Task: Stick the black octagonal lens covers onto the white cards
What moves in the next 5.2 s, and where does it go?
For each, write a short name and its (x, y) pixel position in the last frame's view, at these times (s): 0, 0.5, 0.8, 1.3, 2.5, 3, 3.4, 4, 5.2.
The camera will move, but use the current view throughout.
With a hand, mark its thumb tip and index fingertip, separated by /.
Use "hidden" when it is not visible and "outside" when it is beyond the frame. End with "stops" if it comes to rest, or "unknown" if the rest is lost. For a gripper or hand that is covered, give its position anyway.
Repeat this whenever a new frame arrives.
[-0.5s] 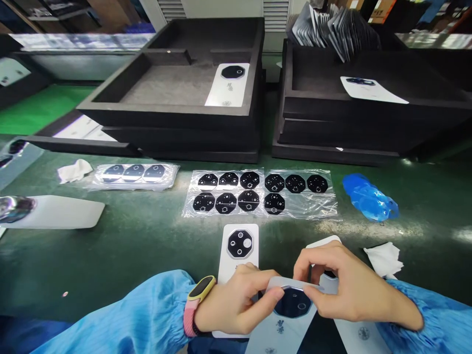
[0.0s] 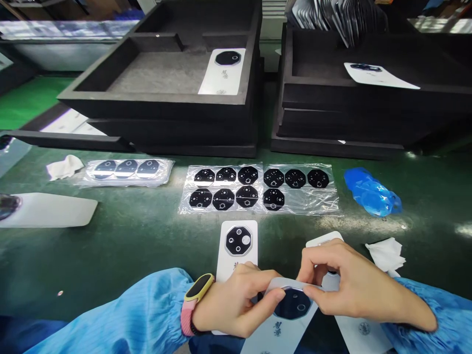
white card with camera ring: (279, 325) (275, 318) (277, 320) (277, 320) (279, 299) (279, 298) (279, 297) (282, 307) (282, 306)
black octagonal lens cover: (291, 302) (290, 297) (290, 302) (290, 300) (287, 265) (289, 264) (293, 270) (294, 265) (292, 265)
left hand: (280, 291)/(279, 312) (290, 288)/(287, 294) (288, 286)/(284, 302) (289, 284)/(290, 302) (284, 280)/(282, 235) (283, 282)/(296, 240) (286, 283)/(291, 234) (287, 288)/(294, 232) (286, 288)/(293, 232)
right hand: (301, 292)/(306, 301) (301, 285)/(305, 292) (299, 293)/(301, 301) (299, 290)/(302, 301) (301, 252)/(292, 257) (304, 253)/(295, 262) (302, 250)/(301, 266) (298, 243)/(294, 253) (296, 248)/(293, 260)

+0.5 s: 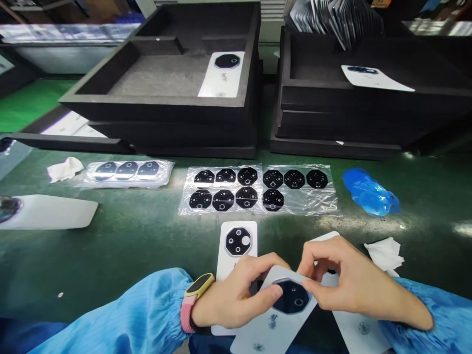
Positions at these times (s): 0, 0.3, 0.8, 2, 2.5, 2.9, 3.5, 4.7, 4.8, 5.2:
white card with camera ring: (274, 318) (276, 320) (276, 319) (278, 298) (278, 298) (279, 297) (281, 307) stops
black octagonal lens cover: (289, 296) (290, 302) (290, 300) (286, 264) (288, 264) (292, 270) (293, 265) (291, 265) (291, 265) (301, 267)
left hand: (289, 288)/(286, 294) (287, 286)/(283, 301) (288, 284)/(289, 302) (283, 280)/(281, 235) (283, 281)/(294, 240) (286, 283)/(291, 234) (286, 288)/(293, 233) stops
right hand: (300, 284)/(304, 292) (299, 293)/(300, 301) (298, 289)/(301, 300) (300, 252)/(291, 257) (303, 253)/(294, 261) (301, 250)/(300, 266) (297, 243)/(293, 253) (295, 248)/(292, 260) (296, 247)/(293, 260) (299, 242)/(299, 256)

